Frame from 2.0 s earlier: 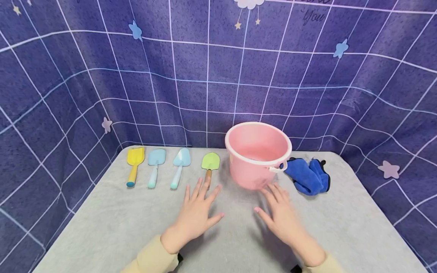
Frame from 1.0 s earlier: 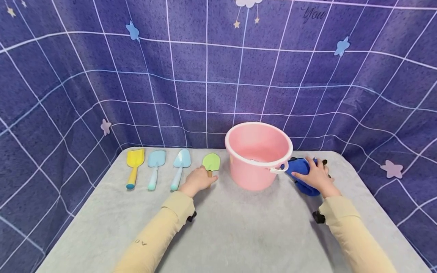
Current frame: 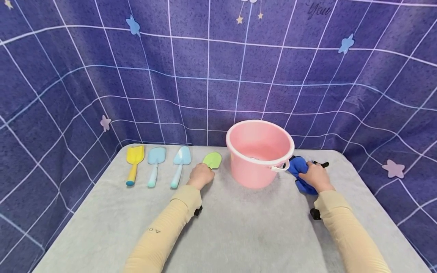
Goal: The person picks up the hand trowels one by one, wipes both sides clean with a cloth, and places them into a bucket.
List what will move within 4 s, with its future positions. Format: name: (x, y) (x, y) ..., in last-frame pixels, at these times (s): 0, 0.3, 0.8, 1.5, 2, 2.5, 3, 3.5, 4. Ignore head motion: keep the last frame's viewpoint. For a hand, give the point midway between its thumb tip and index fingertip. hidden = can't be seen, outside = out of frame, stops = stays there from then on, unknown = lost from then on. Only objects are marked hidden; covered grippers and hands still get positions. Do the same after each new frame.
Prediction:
green trowel with wooden handle: (211, 162) (210, 162) (206, 161) (197, 156) (195, 151) (202, 157) (223, 176) (234, 190) (236, 193)
blue cloth with black trim: (302, 174) (304, 171) (313, 163) (325, 151) (330, 141) (330, 132) (316, 138) (285, 157) (262, 178)
left hand: (204, 173) (199, 169) (198, 171) (187, 168) (179, 164) (181, 169) (197, 186) (204, 196) (213, 198)
right hand: (299, 168) (301, 166) (312, 157) (324, 144) (330, 132) (328, 120) (310, 131) (279, 149) (263, 172)

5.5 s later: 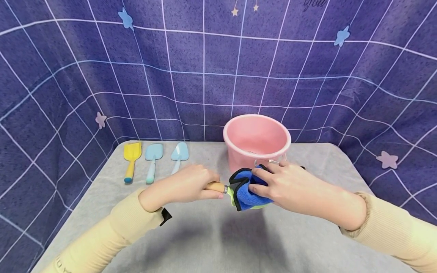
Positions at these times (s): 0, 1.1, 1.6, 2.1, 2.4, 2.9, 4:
green trowel with wooden handle: (231, 192) (220, 186) (214, 182) (214, 181) (216, 181) (222, 178) (237, 181)
blue cloth with black trim: (251, 190) (264, 187) (272, 187) (290, 180) (291, 176) (284, 163) (251, 171)
left hand: (211, 195) (194, 192) (187, 190) (187, 190) (191, 189) (197, 187) (216, 186)
right hand: (255, 186) (268, 187) (274, 185) (283, 171) (290, 166) (286, 152) (249, 158)

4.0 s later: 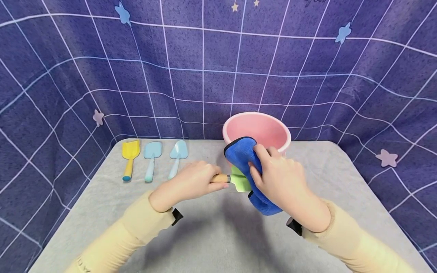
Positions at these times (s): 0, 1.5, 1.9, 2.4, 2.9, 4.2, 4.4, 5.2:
green trowel with wooden handle: (237, 180) (238, 183) (236, 182) (233, 180) (227, 180) (213, 179) (215, 180) (224, 177)
blue cloth with black trim: (251, 170) (247, 176) (255, 178) (259, 177) (264, 178) (279, 184) (281, 184) (281, 173)
left hand: (216, 185) (217, 187) (214, 187) (209, 187) (203, 188) (190, 188) (190, 188) (198, 184)
right hand: (249, 157) (247, 172) (254, 171) (260, 170) (266, 171) (280, 172) (283, 171) (284, 159)

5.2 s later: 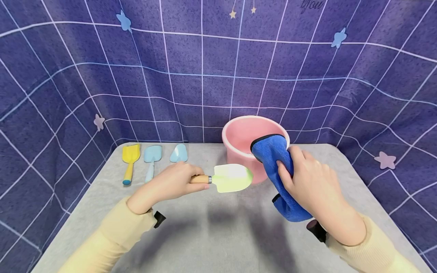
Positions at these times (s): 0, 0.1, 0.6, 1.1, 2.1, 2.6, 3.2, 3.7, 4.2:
green trowel with wooden handle: (223, 179) (224, 178) (232, 180) (236, 183) (233, 188) (233, 188) (227, 187) (222, 184) (213, 179)
blue cloth with black trim: (279, 174) (277, 174) (263, 169) (248, 175) (240, 180) (245, 181) (253, 182) (262, 183) (272, 184)
left hand: (197, 187) (198, 186) (208, 187) (214, 188) (215, 191) (213, 191) (204, 193) (198, 193) (190, 188)
right hand: (282, 161) (281, 159) (268, 158) (251, 166) (241, 179) (247, 178) (257, 178) (265, 176) (277, 176)

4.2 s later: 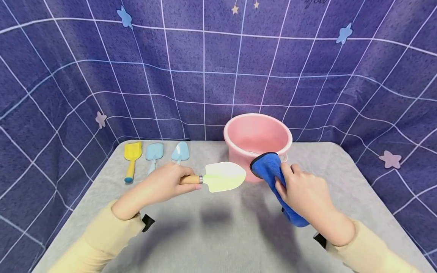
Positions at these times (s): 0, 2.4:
green trowel with wooden handle: (214, 178) (250, 167)
blue cloth with black trim: (274, 184) (260, 187)
left hand: (191, 187) (225, 178)
right hand: (279, 175) (259, 168)

